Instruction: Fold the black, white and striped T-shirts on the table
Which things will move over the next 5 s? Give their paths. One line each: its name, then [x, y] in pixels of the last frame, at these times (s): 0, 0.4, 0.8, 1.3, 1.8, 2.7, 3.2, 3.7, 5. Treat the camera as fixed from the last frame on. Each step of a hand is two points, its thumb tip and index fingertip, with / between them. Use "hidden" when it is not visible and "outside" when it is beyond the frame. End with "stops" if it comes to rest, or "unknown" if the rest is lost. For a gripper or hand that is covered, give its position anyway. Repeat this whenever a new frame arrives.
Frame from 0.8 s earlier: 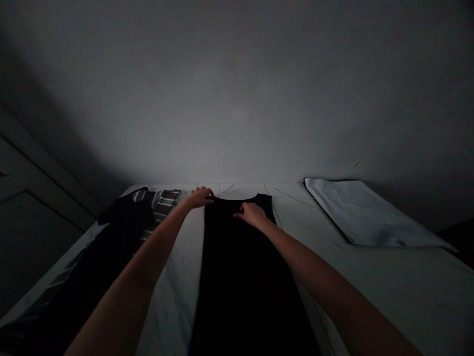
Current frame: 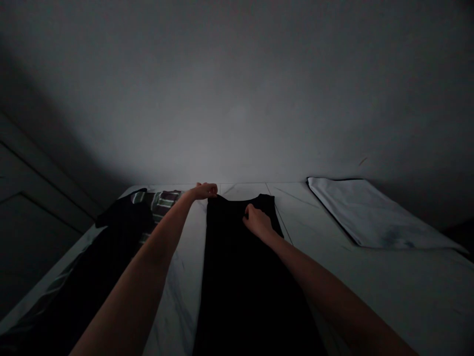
black T-shirt with sides folded in: [248, 277] [248, 275] [249, 283] [248, 284] [248, 284] [246, 271] [245, 273] [249, 286] [255, 325]
left hand: [215, 196]/[215, 196] [217, 196]/[222, 198] [259, 228]/[247, 223] [263, 222]/[250, 208] [257, 225]/[246, 215] [240, 206]/[238, 206] [234, 208]/[230, 205] [236, 209]/[236, 204] outside
right hand: [246, 217]/[246, 213] [237, 231]/[235, 226] [262, 205]/[251, 200] [264, 199]/[259, 198] [248, 201]/[243, 199] [270, 196]/[267, 195] [265, 196]/[261, 193] [251, 242]/[246, 234] outside

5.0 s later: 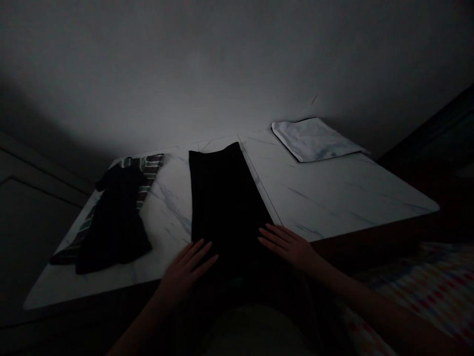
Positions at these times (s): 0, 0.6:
left hand: [196, 268]/[216, 256] [188, 251]/[198, 243]
right hand: [278, 245]/[259, 241] [276, 209]/[266, 202]

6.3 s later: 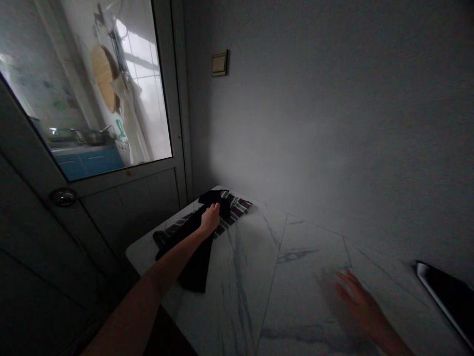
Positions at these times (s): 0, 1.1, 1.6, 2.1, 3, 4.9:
dark navy short-sleeved T-shirt: [201, 242] [262, 299] [277, 307] [318, 330] [300, 287] outside
left hand: [218, 212]/[220, 210] [270, 248]/[275, 240] [269, 249]/[266, 244] [276, 231]/[275, 225] [291, 175]/[288, 174] [264, 238]/[260, 236]
right hand: [328, 283]/[329, 278] [338, 301]/[331, 303] [394, 347]/[385, 348] outside [414, 228]/[413, 230] outside

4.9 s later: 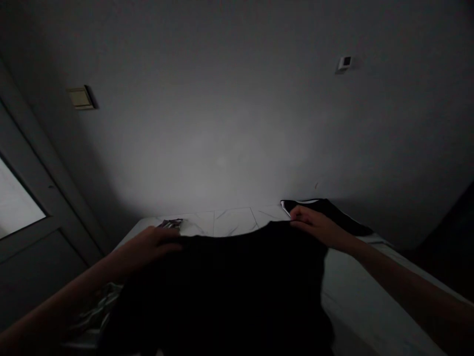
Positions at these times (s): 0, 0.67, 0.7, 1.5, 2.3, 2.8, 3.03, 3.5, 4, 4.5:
dark navy short-sleeved T-shirt: [226, 302] [232, 278] [232, 278] [231, 273] [233, 274] [232, 275] [233, 275] [231, 275] [231, 275] [233, 278]
left hand: [174, 249]/[175, 248] [203, 219]/[201, 219] [203, 218]/[201, 218] [181, 299]/[176, 291] [170, 317]/[169, 311] [169, 321]/[170, 318] [172, 320]/[174, 315] [168, 333]/[170, 326] [166, 330]/[169, 325] [159, 344]/[160, 338]
right hand: [289, 221]/[293, 222] [252, 214]/[253, 215] [251, 214]/[252, 214] [267, 259]/[265, 250] [310, 319]/[296, 313] [315, 330]/[306, 321] [312, 324]/[303, 314] [311, 319]/[296, 309] [318, 320]/[298, 316] [334, 334]/[324, 334]

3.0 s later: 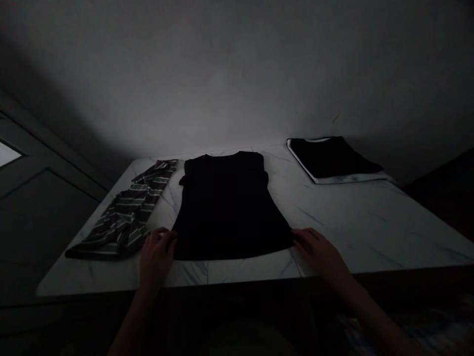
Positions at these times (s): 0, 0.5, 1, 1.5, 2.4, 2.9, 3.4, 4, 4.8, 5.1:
dark navy short-sleeved T-shirt: [228, 207] [227, 207] [227, 207] [229, 209] [230, 221] [231, 216] [231, 212] [231, 221] [230, 205] [231, 209]
left hand: [174, 239]/[176, 236] [172, 247]/[173, 242] [170, 245]/[172, 242] [165, 254]/[166, 250] [184, 174]/[181, 172] [191, 169]/[188, 166] [192, 161]/[190, 163] [184, 179]/[179, 182] [191, 179]/[184, 181] [187, 180]/[180, 177]
right hand: [296, 240]/[290, 234] [296, 237]/[284, 230] [302, 237]/[285, 235] [315, 247]/[305, 246] [263, 177]/[260, 175] [266, 155]/[270, 158] [259, 155]/[262, 155] [269, 167]/[275, 165] [272, 160]/[275, 159] [275, 164]/[276, 160]

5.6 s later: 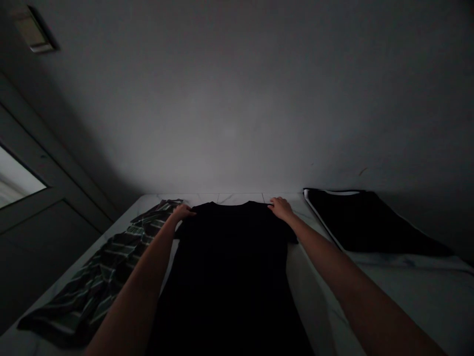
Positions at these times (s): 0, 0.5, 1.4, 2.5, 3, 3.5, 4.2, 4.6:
dark navy short-sleeved T-shirt: [232, 279] [233, 277] [234, 294] [236, 300] [238, 299] [231, 291] [235, 283] [234, 279]
left hand: [197, 212]/[192, 211] [193, 207]/[188, 205] outside outside [178, 351]/[193, 339] outside [194, 209]/[189, 206] [193, 206]/[190, 203]
right hand: [270, 206]/[271, 203] [270, 204]/[271, 202] outside outside [291, 240]/[292, 232] [271, 208]/[272, 207] [265, 208]/[268, 207] [267, 205]/[268, 201]

